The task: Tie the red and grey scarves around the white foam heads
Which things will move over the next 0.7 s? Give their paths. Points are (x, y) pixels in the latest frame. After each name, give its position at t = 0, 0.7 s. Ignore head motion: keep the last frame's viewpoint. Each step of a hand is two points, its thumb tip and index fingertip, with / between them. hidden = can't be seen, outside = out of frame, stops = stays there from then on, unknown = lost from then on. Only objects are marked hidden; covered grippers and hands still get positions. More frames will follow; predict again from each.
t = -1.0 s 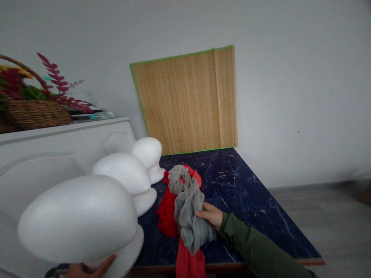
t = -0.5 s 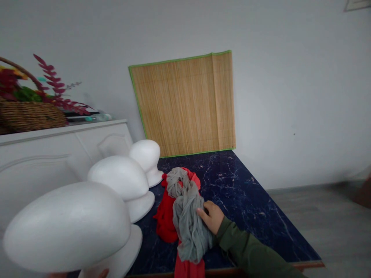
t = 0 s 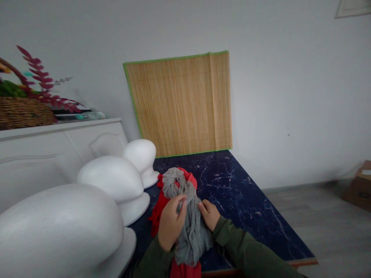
left hand: (184, 202)/(185, 196) (178, 182)/(171, 176)

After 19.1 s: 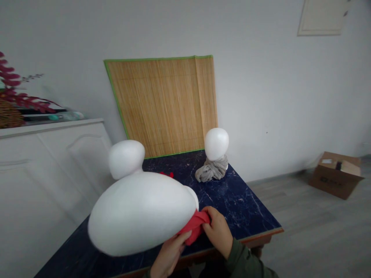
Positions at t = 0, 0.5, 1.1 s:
white foam head: (145, 212) (183, 199) (232, 162)
coral red scarf: (195, 225) (194, 251) (229, 189)
dark red scarf: (168, 175) (168, 175) (156, 197)
left hand: (191, 231)/(192, 221) (199, 246)/(205, 238) (164, 201)/(157, 194)
right hand: (208, 225)/(201, 215) (207, 213)/(203, 203) (236, 193)/(241, 190)

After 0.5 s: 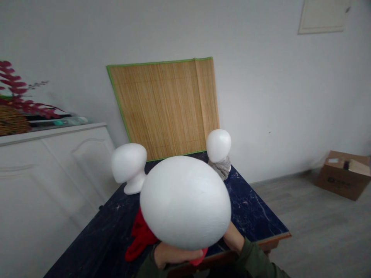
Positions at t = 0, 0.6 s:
white foam head: (185, 202) (234, 163)
coral red scarf: (198, 257) (232, 191)
dark red scarf: (140, 235) (159, 201)
left hand: (202, 252)/(209, 243) (167, 204)/(160, 197)
right hand: (211, 217)/(206, 207) (239, 196)/(245, 192)

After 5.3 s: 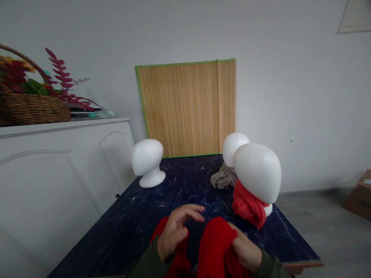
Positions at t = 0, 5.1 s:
white foam head: (148, 160) (171, 198)
dark red scarf: (209, 247) (185, 244)
left hand: (186, 221)/(194, 218) (195, 259)/(198, 249)

